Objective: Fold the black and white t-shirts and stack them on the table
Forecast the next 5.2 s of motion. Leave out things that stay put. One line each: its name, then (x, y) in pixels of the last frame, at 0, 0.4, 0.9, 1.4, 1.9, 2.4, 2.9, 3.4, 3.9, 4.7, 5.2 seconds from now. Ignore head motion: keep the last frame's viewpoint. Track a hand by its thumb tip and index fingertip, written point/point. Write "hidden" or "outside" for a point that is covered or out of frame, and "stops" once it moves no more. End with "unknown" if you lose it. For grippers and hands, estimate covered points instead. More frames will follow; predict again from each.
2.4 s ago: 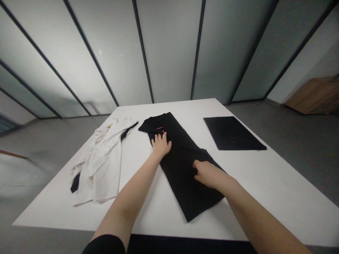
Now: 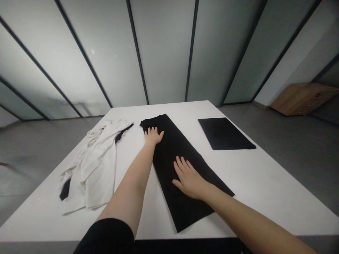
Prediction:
black t-shirt: (175, 159) (176, 159) (177, 160) (176, 161) (176, 160) (177, 161) (176, 161) (174, 161) (156, 168) stops
left hand: (163, 131)/(156, 128) (161, 131)/(157, 128) (166, 138)/(158, 134) (167, 138)/(159, 133) (160, 132)/(159, 130) (152, 142)/(145, 136) (154, 139)/(152, 137) (152, 142)/(153, 137) (152, 134)/(149, 134) (165, 143)/(160, 136) (167, 144)/(163, 140)
right hand: (173, 180)/(173, 163) (174, 178)/(172, 164) (175, 177)/(172, 164) (175, 179)/(171, 169) (181, 173)/(174, 168) (195, 155)/(196, 147) (195, 161)/(190, 154) (191, 174)/(182, 167) (181, 217)/(156, 206) (181, 158)/(180, 156) (167, 188)/(162, 189)

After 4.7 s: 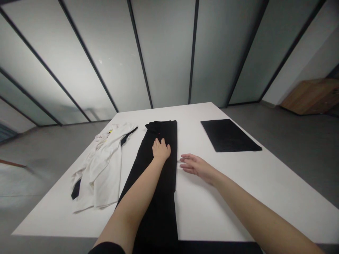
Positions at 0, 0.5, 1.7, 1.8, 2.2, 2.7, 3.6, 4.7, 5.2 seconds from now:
black t-shirt: (157, 171) (157, 171) (161, 178) (161, 178) (160, 178) stops
left hand: (167, 145)/(163, 139) (169, 147)/(165, 143) (182, 168)/(178, 159) (181, 165)/(177, 158) (179, 162)/(176, 157) (180, 163)/(178, 156) (178, 161)/(174, 151) (170, 156)/(168, 156) (166, 158)/(164, 149)
right hand: (182, 159)/(181, 158) (168, 189)/(164, 190) (180, 156)/(176, 154) (177, 153)/(173, 150) (167, 136)/(171, 130) (181, 123)/(181, 126) (172, 124)/(170, 121) (162, 142)/(162, 137) (168, 138)/(170, 132)

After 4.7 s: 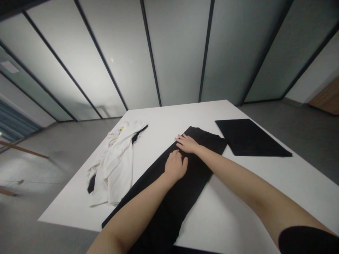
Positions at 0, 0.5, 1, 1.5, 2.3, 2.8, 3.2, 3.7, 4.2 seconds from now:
black t-shirt: (174, 176) (174, 177) (174, 177) (173, 178) (174, 169) (173, 160) (172, 160) (172, 159) (174, 144)
left hand: (185, 158)/(182, 157) (180, 160)/(178, 150) (180, 160)/(176, 148) (179, 160)/(176, 148) (177, 162)/(172, 151) (173, 165)/(168, 153) (164, 162)/(161, 160) (166, 161)/(165, 160) (167, 162)/(167, 156)
right hand: (176, 143)/(174, 137) (182, 139)/(184, 132) (187, 155)/(186, 147) (183, 172)/(182, 159) unknown

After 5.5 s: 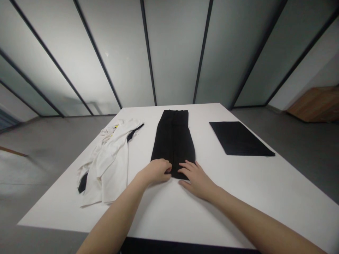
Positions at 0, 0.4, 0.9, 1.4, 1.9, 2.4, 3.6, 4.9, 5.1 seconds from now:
black t-shirt: (174, 138) (175, 137) (175, 136) (175, 134) (178, 153) (180, 172) stops
left hand: (168, 175)/(167, 175) (176, 173)/(174, 170) (154, 162)/(159, 161) (158, 156)/(155, 159) (161, 191)/(160, 190) (167, 165)/(173, 176) (173, 143)/(170, 137) (148, 134)/(153, 135) (154, 135)/(157, 138)
right hand: (181, 182)/(178, 173) (185, 168)/(183, 168) (195, 165)/(189, 160) (199, 156)/(199, 154) (205, 187)/(203, 181) (197, 174)/(192, 176) (176, 145)/(176, 139) (199, 132)/(195, 133) (192, 135)/(194, 139)

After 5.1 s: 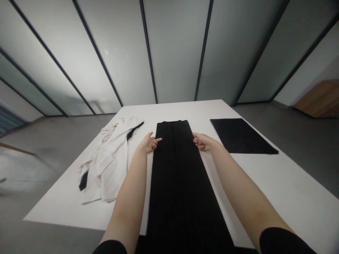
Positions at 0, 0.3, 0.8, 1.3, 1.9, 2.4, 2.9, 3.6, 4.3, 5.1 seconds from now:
black t-shirt: (179, 169) (178, 169) (178, 169) (177, 169) (177, 172) (178, 170) (178, 174) (178, 172) (178, 161) (178, 166)
left hand: (152, 133)/(156, 136) (156, 137)/(156, 140) (154, 133)/(160, 134) (147, 127)/(157, 129) (163, 138)/(159, 134) (160, 135)/(161, 137) (158, 137)/(163, 141) (159, 136)/(165, 139) (157, 131)/(163, 134) (162, 168)/(163, 164)
right hand: (191, 133)/(194, 136) (192, 138)/(195, 143) (192, 129)/(182, 132) (197, 125)/(186, 127) (185, 138)/(185, 128) (187, 134)/(185, 135) (191, 137)/(188, 141) (187, 136)/(183, 139) (184, 127)/(182, 128) (196, 167)/(193, 163)

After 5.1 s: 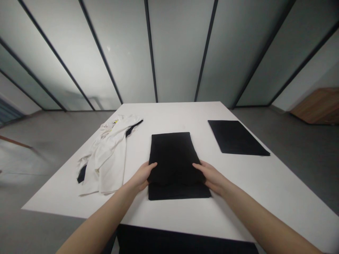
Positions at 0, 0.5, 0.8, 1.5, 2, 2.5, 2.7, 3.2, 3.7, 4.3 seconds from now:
black t-shirt: (174, 163) (172, 150) (172, 140) stops
left hand: (159, 164)/(160, 161) (159, 147)/(160, 145) (159, 137)/(159, 136) (155, 146)/(150, 141) (153, 149)/(156, 141) (164, 151)/(160, 143) (164, 150)/(162, 141) (160, 147)/(160, 142) (152, 149)/(150, 148) (157, 146)/(153, 141)
right hand: (191, 165)/(188, 161) (185, 148)/(183, 145) (183, 139)/(181, 137) (188, 150)/(191, 140) (189, 148)/(189, 151) (180, 153)/(177, 148) (182, 150)/(180, 143) (185, 149)/(183, 145) (190, 153)/(188, 145) (187, 150)/(188, 144)

